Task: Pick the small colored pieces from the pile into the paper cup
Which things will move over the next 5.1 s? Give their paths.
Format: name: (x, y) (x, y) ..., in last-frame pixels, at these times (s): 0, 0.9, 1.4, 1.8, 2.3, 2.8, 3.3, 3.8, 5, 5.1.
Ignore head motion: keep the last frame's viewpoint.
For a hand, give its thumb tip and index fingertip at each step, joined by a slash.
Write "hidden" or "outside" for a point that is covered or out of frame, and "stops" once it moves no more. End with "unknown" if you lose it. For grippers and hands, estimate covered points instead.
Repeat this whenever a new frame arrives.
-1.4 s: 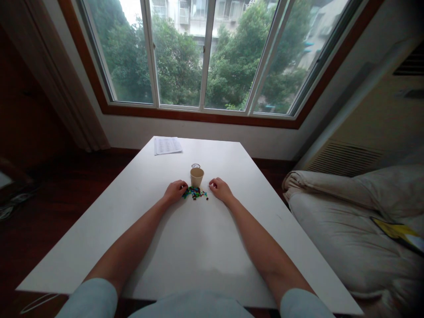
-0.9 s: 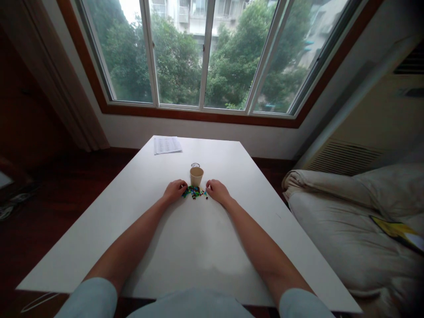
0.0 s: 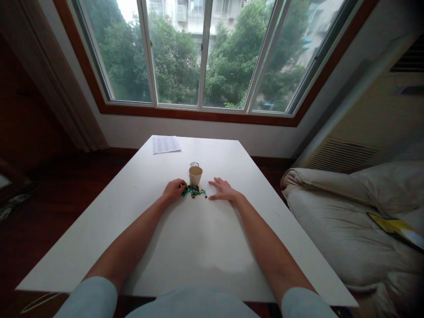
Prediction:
right hand: (210, 200)/(210, 183) (207, 190)/(206, 189) (207, 191)/(205, 189) (208, 189)/(207, 190) (208, 189)/(206, 190) (208, 189)/(207, 187) (210, 187)/(208, 189) stops

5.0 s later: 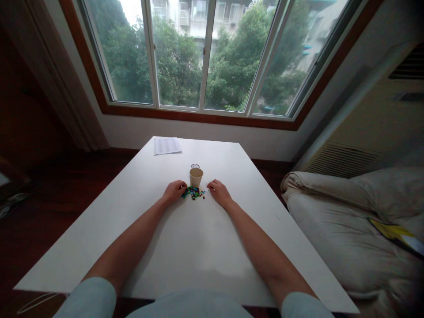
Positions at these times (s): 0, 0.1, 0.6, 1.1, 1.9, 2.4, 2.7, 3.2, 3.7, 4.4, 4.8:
right hand: (211, 188)/(208, 189) (211, 188)/(207, 189) (211, 186)/(207, 187) (206, 174)/(202, 175) (210, 170)/(206, 169) (213, 183)/(209, 182) stops

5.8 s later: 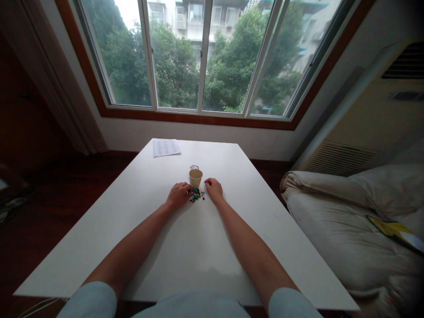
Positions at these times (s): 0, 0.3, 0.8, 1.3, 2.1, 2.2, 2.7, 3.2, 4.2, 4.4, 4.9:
left hand: (191, 193)/(192, 192) (189, 188)/(191, 188) (190, 186)/(192, 186) (193, 190)/(195, 176) (187, 191)/(187, 189) (188, 191)/(188, 189) (191, 193)/(190, 192) (189, 192)/(191, 193) (184, 182)/(187, 182) (178, 180)/(179, 180) (176, 182)/(174, 178)

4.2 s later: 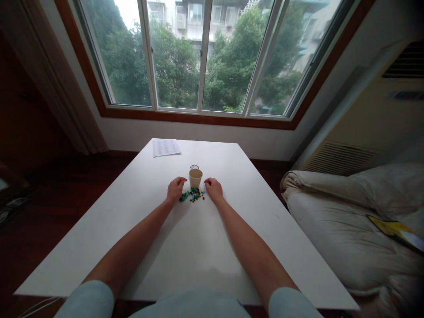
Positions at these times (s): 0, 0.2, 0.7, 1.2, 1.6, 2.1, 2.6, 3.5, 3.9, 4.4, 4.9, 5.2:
left hand: (184, 182)/(187, 181) (178, 180)/(179, 180) stops

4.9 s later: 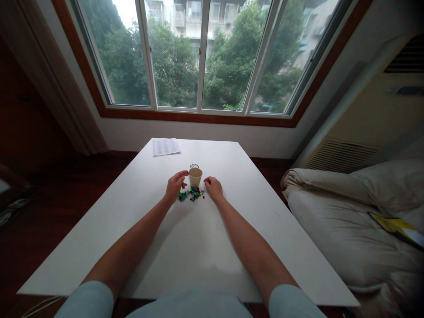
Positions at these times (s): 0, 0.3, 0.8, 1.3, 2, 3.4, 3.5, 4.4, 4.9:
left hand: (186, 178)/(187, 172) (191, 179)/(192, 172) (179, 185)/(182, 184) (178, 201)/(183, 194) (181, 190)/(183, 187) (189, 195)/(191, 188) (189, 195)/(191, 188) (193, 197)/(193, 188) (192, 198)/(194, 186)
right hand: (208, 183)/(205, 182) (208, 182)/(205, 182) (208, 183)/(205, 182) (208, 183)/(205, 182) (209, 182)/(206, 181) (205, 187)/(202, 187) (205, 187)/(202, 187) (202, 187)/(202, 189) (201, 191)/(202, 189)

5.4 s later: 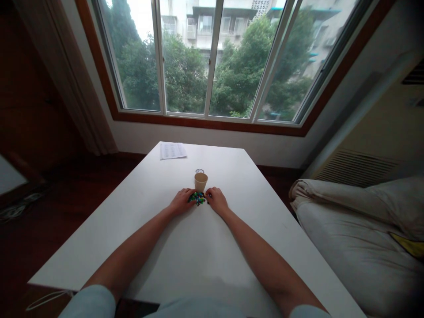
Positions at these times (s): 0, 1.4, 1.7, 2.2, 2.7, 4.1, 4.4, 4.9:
left hand: (195, 201)/(198, 191) (195, 202)/(199, 194) (195, 202)/(199, 194) (195, 201)/(199, 194) (194, 201)/(197, 193) (187, 197)/(191, 194) stops
right hand: (208, 196)/(207, 196) (212, 191)/(208, 189) (213, 187)/(209, 183) (204, 186)/(204, 176) (211, 187)/(210, 181) (206, 194)/(207, 195) (211, 191)/(211, 192) (211, 192)/(211, 193)

